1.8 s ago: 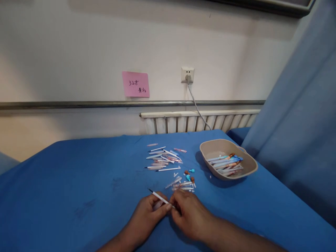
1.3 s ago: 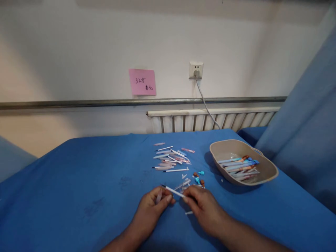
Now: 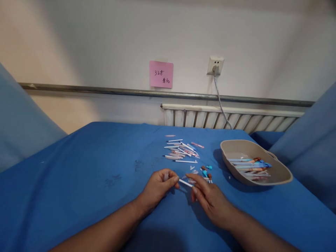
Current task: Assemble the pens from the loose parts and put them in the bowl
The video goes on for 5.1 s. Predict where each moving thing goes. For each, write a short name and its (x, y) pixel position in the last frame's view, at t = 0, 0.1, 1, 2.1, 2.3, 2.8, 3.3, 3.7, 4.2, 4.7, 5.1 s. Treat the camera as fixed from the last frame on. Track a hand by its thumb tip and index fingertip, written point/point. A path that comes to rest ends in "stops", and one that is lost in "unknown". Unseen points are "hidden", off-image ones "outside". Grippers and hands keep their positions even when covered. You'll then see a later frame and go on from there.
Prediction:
white pen refill with dark tip: (185, 183) (185, 188) (188, 185) (190, 188) (190, 188) (188, 192) (192, 195) (195, 197) (178, 171) (172, 167) (176, 169)
translucent pen front barrel: (167, 178) (167, 178) (178, 181) (178, 184) (179, 184) (182, 190) hidden hidden hidden (169, 180) (171, 183)
pink patterned pen rear barrel: hidden hidden hidden hidden hidden hidden hidden hidden (195, 181) (194, 183) (198, 172)
left hand: (181, 176)/(177, 185) (182, 176)/(177, 186) (176, 180)/(181, 186) (177, 187)/(181, 189) (177, 187)/(181, 189) (180, 193)/(185, 193) (200, 225)/(212, 225) (193, 199)/(194, 207) (180, 173)/(181, 176) (175, 169)/(175, 170) (177, 171)/(177, 172)
right hand: (194, 191)/(185, 179) (192, 198)/(181, 182) (195, 191)/(184, 184) (195, 192)/(183, 188) (195, 192)/(183, 186) (194, 196)/(187, 196) (196, 196)/(186, 193) (204, 175)/(197, 179) (202, 182)/(200, 183) (201, 187)/(199, 185) (202, 174)/(201, 175)

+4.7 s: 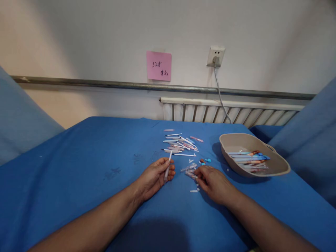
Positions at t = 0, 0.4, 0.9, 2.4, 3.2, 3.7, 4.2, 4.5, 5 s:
white pen refill with dark tip: (170, 160) (173, 162) (183, 173) (182, 180) hidden hidden hidden hidden hidden
translucent pen front barrel: (167, 172) (168, 175) hidden (175, 181) (176, 182) (176, 182) (177, 183) (182, 187) (185, 187)
pink patterned pen rear barrel: (192, 175) (195, 165) (206, 165) (190, 177) (195, 179) (194, 182) (194, 182) (191, 187) (191, 187)
left hand: (172, 162)/(172, 163) (174, 163)/(175, 165) (183, 177)/(184, 180) (182, 184)/(186, 181) (184, 185)/(188, 183) (184, 185)/(188, 186) (185, 185)/(189, 185) (186, 191)/(190, 189) (185, 192)/(190, 190)
right hand: (198, 179)/(196, 178) (199, 166)/(199, 167) (203, 163)/(203, 167) (196, 175)/(197, 182) (194, 182)/(193, 176) (192, 187)/(193, 182) (193, 186)/(191, 183) (191, 185)/(193, 189) (190, 187)/(193, 194)

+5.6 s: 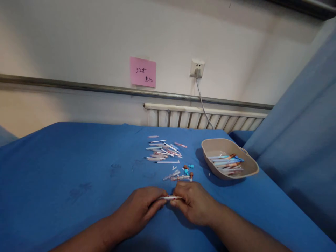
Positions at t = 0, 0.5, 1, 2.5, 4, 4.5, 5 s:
translucent pen front barrel: (164, 198) (165, 196) (162, 199) (157, 191) (216, 161) hidden hidden
pink patterned pen rear barrel: (175, 198) (171, 194) (169, 198) (170, 192) (227, 161) hidden hidden
white pen refill with dark tip: (167, 162) (167, 162) (167, 162) (167, 162) (167, 162) (167, 162) (166, 168)
left hand: (166, 203)/(169, 204) (167, 192)/(167, 199) (169, 204)/(170, 205) (166, 195)/(163, 194) (159, 180)/(160, 179) (149, 163)/(155, 158) (153, 168)/(155, 167)
right hand: (173, 203)/(178, 206) (174, 198)/(172, 197) (171, 200)/(171, 199) (174, 195)/(178, 200) (234, 164)/(233, 166) (179, 169)/(176, 165) (179, 169)/(176, 169)

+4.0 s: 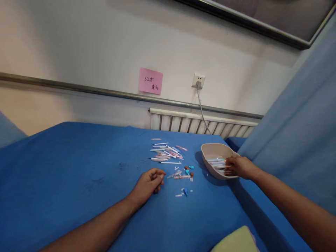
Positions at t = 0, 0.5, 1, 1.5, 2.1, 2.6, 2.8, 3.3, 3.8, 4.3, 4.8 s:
white pen refill with dark tip: (170, 163) (170, 163) (169, 168) (173, 167) (171, 161) (180, 154) (180, 156) (176, 157) (173, 162) (175, 161) (170, 166)
translucent pen front barrel: hidden (160, 160) (159, 166) (160, 167) (155, 161) (157, 161) (158, 162) (159, 162) (158, 163) (158, 164) (159, 168)
left hand: (166, 175)/(165, 176) (155, 162)/(159, 158) (158, 167)/(159, 166) (162, 168)/(159, 168) (158, 162)/(158, 161) (159, 163)/(159, 162) (160, 164)/(159, 163) (161, 165)/(160, 164) (160, 164)/(159, 163) (161, 165)/(160, 164) (163, 170)/(163, 168)
right hand: (230, 166)/(229, 168) (182, 168)/(179, 164) (181, 169)/(178, 168) (181, 176)/(179, 170) (179, 163)/(177, 166) (181, 156)/(180, 162) (179, 159)/(179, 163) (176, 162)/(176, 166) (180, 158)/(182, 163) (182, 157)/(183, 162) (177, 162)/(177, 167)

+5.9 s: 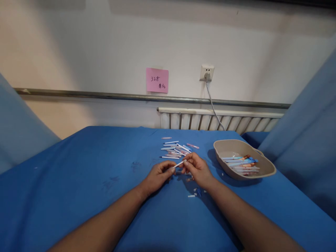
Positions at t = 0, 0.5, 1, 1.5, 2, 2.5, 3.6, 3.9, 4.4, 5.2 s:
white pen refill with dark tip: (179, 164) (179, 167) (179, 167) (175, 161) (173, 160) (179, 164) (177, 170) (176, 172) (177, 173) (176, 166)
clear bluish pen rear barrel: hidden hidden hidden (182, 173) (186, 160) (191, 161) (182, 169) (181, 172) (181, 173) (192, 158)
left hand: (178, 169)/(179, 170) (177, 171)/(179, 173) (179, 171)/(180, 174) (175, 165)/(174, 165) (173, 164)/(174, 163) (173, 167)/(176, 169) (174, 173)/(178, 168) (174, 174)/(179, 170) (175, 176)/(179, 171) (173, 169)/(174, 173)
right hand: (184, 162)/(184, 161) (181, 168)/(182, 166) (182, 167)/(183, 167) (188, 174)/(186, 172) (191, 164)/(187, 161) (191, 162)/(189, 162) (183, 171)/(182, 171) (183, 170)/(183, 175) (182, 173)/(185, 175) (191, 161)/(193, 167)

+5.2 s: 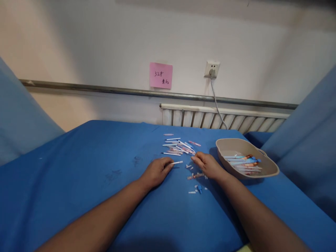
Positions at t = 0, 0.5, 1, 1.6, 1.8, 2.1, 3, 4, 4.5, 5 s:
white pen refill with dark tip: (177, 162) (178, 162) (171, 154) (174, 157) (180, 165) (177, 162) (178, 163) (178, 168) hidden hidden
translucent pen front barrel: (172, 164) (173, 164) (167, 157) (170, 159) (176, 166) (174, 163) (174, 165) (173, 169) (175, 169) (177, 169)
clear bluish pen rear barrel: (193, 155) (194, 156) hidden hidden hidden hidden hidden (182, 168) (185, 168) (187, 168)
left hand: (174, 165)/(175, 169) (175, 165)/(176, 169) (172, 157)/(171, 160) (174, 161)/(174, 164) (178, 167)/(180, 171) (175, 164)/(177, 168) (176, 166)/(178, 169) (178, 172)/(182, 167) (179, 171)/(181, 170) (179, 172)/(182, 172)
right hand: (192, 158)/(194, 164) (193, 157)/(195, 163) (193, 166)/(193, 165) (189, 163)/(189, 163) (184, 165)/(184, 165) (190, 157)/(191, 162) (197, 172)/(195, 172) (185, 168)/(182, 169) (185, 172)/(183, 167) (183, 171)/(183, 168)

